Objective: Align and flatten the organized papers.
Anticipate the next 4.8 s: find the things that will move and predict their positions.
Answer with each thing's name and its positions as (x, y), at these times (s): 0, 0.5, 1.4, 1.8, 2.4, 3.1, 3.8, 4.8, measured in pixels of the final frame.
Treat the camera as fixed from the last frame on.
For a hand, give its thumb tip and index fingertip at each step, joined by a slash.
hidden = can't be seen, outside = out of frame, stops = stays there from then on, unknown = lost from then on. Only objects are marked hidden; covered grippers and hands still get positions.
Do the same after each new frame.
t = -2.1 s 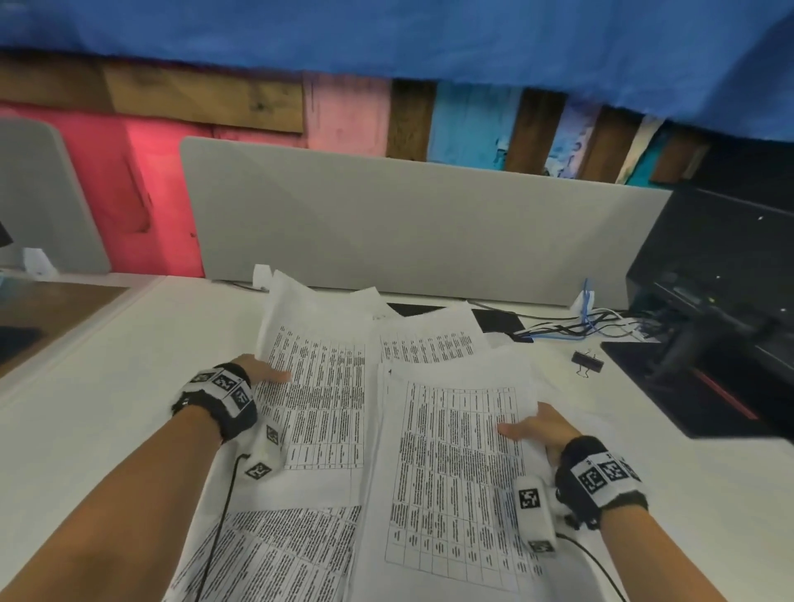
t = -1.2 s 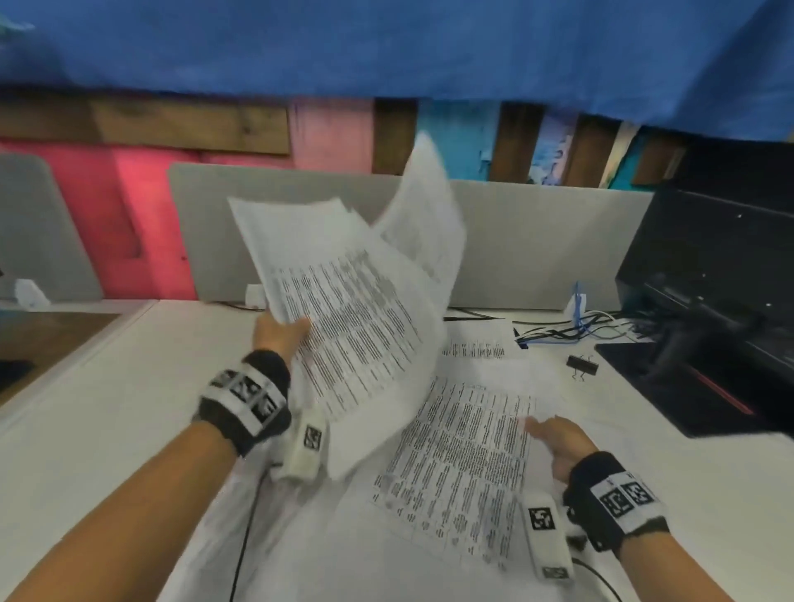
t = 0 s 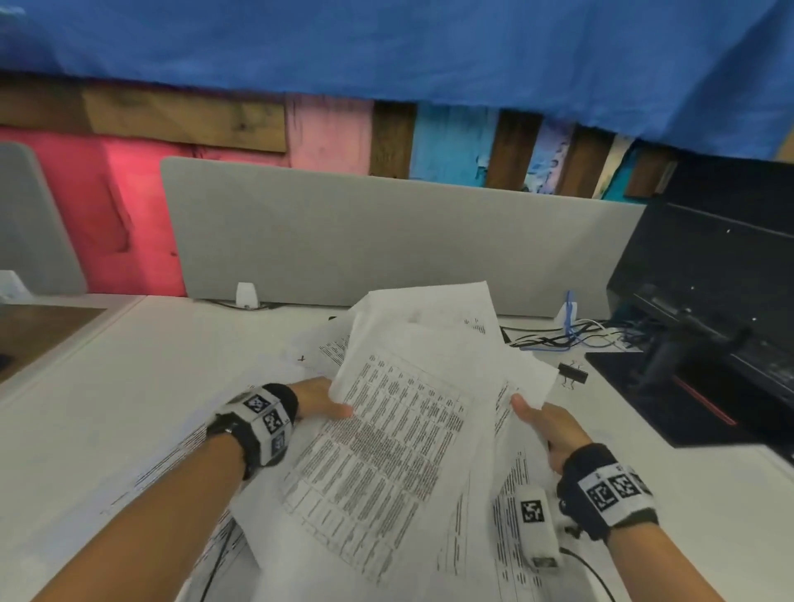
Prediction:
stack of printed white papers: (403, 447) (423, 469) (439, 448) (522, 396) (479, 448) (572, 425) (491, 410) (459, 258)
left hand: (356, 413)/(353, 405) (376, 431)/(361, 410) (242, 421)/(224, 441) unknown
right hand: (508, 399)/(504, 401) (486, 428)/(527, 413) (529, 433)/(544, 415) (601, 392)/(602, 379) (569, 451)/(576, 446) (642, 448)/(631, 440) (553, 418)/(551, 416) (503, 286)/(570, 242)

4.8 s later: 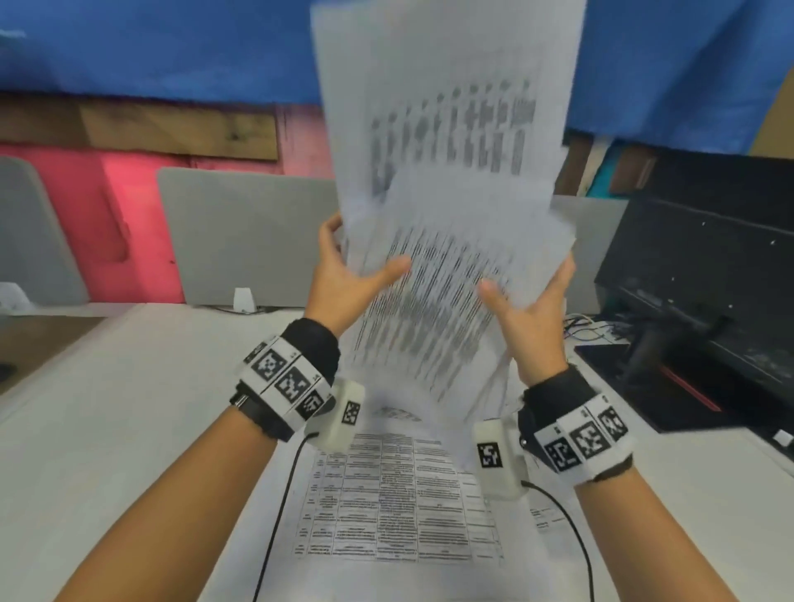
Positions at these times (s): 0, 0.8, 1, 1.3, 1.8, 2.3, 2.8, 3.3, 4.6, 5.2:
stack of printed white papers: (440, 254) (431, 258) (424, 249) (427, 264) (424, 307) (423, 294) (570, 445) (549, 490) (488, 455) (462, 434)
left hand: (406, 256)/(349, 214) (383, 202)/(363, 174) (377, 203)/(368, 177) (384, 200)/(340, 175) (401, 240)/(348, 200) (383, 276)/(347, 249) (395, 484)/(394, 416) (386, 457)/(371, 424) (300, 403)/(273, 390) (291, 400)/(272, 396)
right hand: (482, 279)/(545, 236) (480, 257)/(479, 255) (465, 248)/(465, 243) (455, 273)/(483, 248) (463, 295)/(480, 279) (469, 303)/(483, 301) (620, 398)/(618, 397) (573, 466)/(608, 467) (554, 435)/(560, 433) (529, 397)/(533, 396)

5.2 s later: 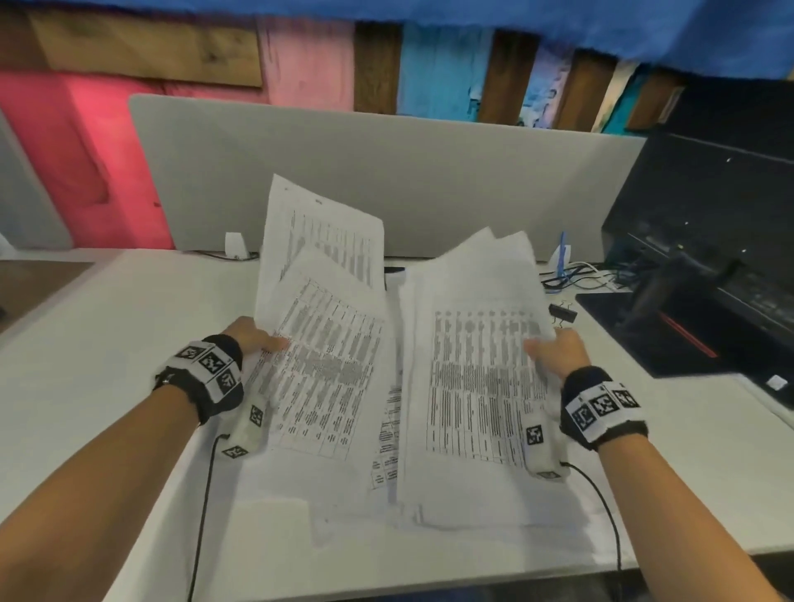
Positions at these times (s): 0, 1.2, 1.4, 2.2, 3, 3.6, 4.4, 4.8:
stack of printed white papers: (459, 379) (517, 339) (602, 312) (694, 222) (622, 304) (659, 244) (449, 373) (419, 405)
left hand: (287, 345)/(269, 341) (242, 129)/(243, 113) (285, 138)/(286, 136) (413, 367)/(395, 344) (413, 385)/(417, 363) (338, 302)/(321, 305) (327, 333)/(311, 326) (330, 357)/(307, 345)
right hand: (528, 342)/(532, 343) (589, 328)/(590, 322) (673, 320)/(671, 324) outside/(790, 246) (707, 318)/(713, 310) (763, 244)/(755, 243) (527, 356)/(523, 351) (491, 392)/(499, 388)

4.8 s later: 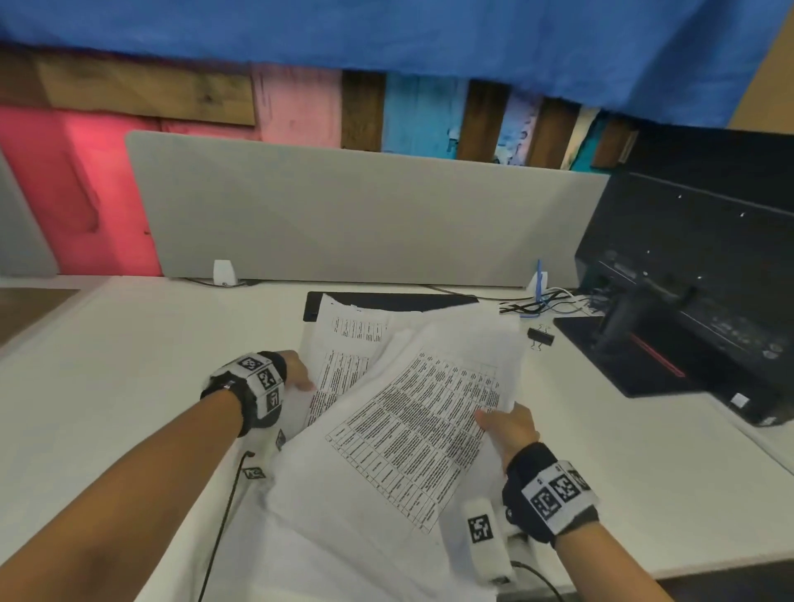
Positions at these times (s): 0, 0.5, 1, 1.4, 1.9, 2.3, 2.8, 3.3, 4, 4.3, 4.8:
stack of printed white papers: (403, 428) (418, 402) (422, 419) (419, 383) (417, 195) (409, 263) (424, 216) (415, 231) (408, 276) (419, 250) (405, 256)
left hand: (316, 381)/(293, 370) (344, 389)/(346, 387) (359, 416)/(364, 392) (370, 383)/(371, 352) (351, 240)/(311, 188) (369, 227)/(297, 171) (376, 169)/(365, 158) (356, 170)/(351, 157) (319, 140)/(317, 144) (391, 202)/(360, 157) (363, 232)/(330, 205)
right hand: (472, 413)/(480, 409) (479, 410)/(483, 404) (474, 404)/(478, 400) (479, 372)/(478, 364) (472, 230)/(483, 209) (463, 248)/(531, 205) (473, 199)/(471, 188) (452, 234)/(447, 241) (456, 244)/(466, 240) (486, 220)/(481, 219) (496, 140)/(484, 160)

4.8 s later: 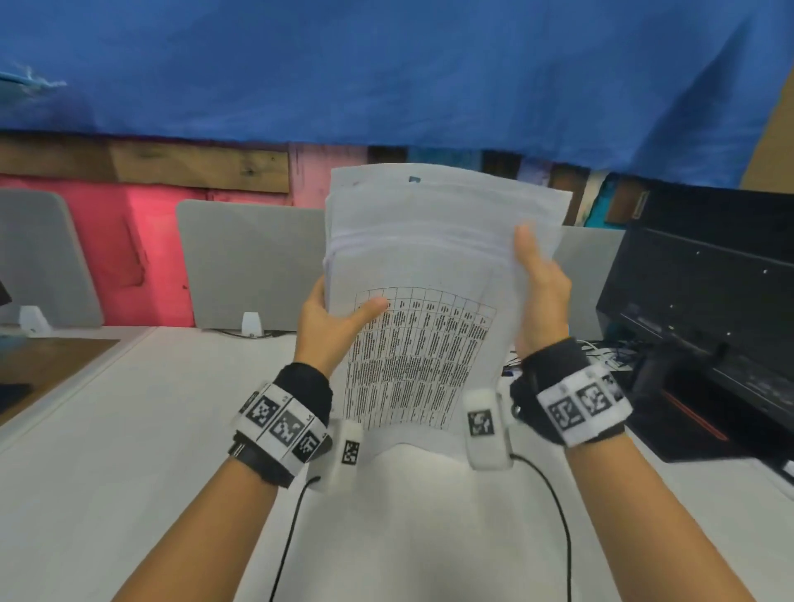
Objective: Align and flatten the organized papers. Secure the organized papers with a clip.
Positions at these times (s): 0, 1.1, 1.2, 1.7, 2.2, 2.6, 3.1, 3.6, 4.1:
stack of printed white papers: (424, 317) (416, 339) (414, 340) (404, 344) (437, 335) (420, 386) (406, 404) (400, 407) (401, 410)
left hand: (385, 293)/(355, 269) (380, 291)/(347, 267) (380, 290)/(346, 264) (387, 301)/(377, 286) (329, 350)/(301, 333) (321, 345)/(310, 327) (308, 371)/(290, 318) (291, 317)/(277, 315) (294, 322)/(288, 325)
right hand: (508, 215)/(498, 228) (505, 222)/(520, 232) (504, 236)/(519, 241) (463, 313)/(470, 288) (544, 300)/(543, 283) (535, 383)/(540, 370) (527, 394)/(517, 357) (506, 390)/(506, 359) (497, 367)/(501, 359)

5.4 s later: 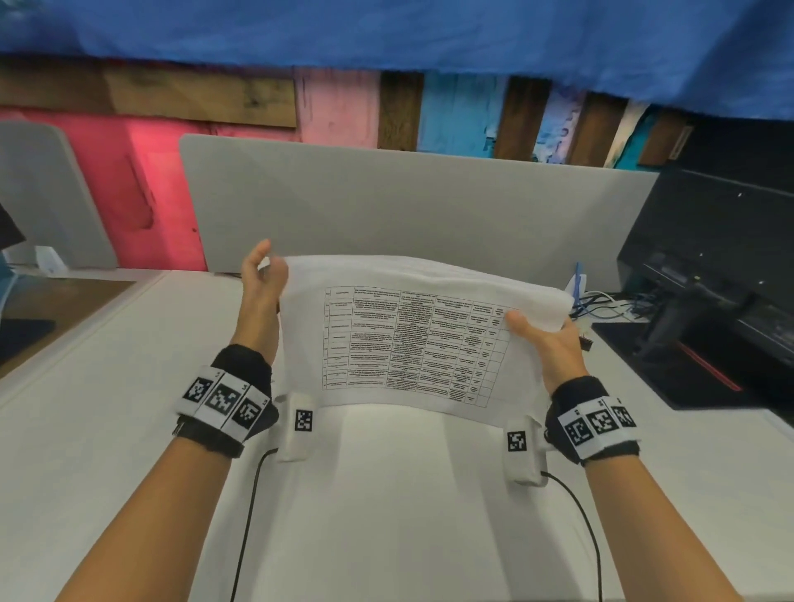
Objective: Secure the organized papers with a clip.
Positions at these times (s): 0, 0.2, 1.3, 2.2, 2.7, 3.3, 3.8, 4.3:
stack of printed white papers: (412, 341) (411, 342) (403, 347) (391, 330) (425, 295) (429, 289) (425, 298) (430, 299)
left hand: (291, 246)/(273, 242) (332, 322)/(292, 279) (321, 317)/(309, 309) (305, 306)/(291, 294) (382, 212)/(343, 178) (340, 147)/(372, 171) (374, 188)/(366, 165) (345, 154)/(373, 149)
right hand: (511, 318)/(513, 295) (498, 318)/(506, 308) (508, 322)/(516, 318) (416, 279)/(422, 287) (477, 254)/(489, 246) (516, 227)/(507, 216) (515, 207)/(510, 214) (536, 204)/(516, 197)

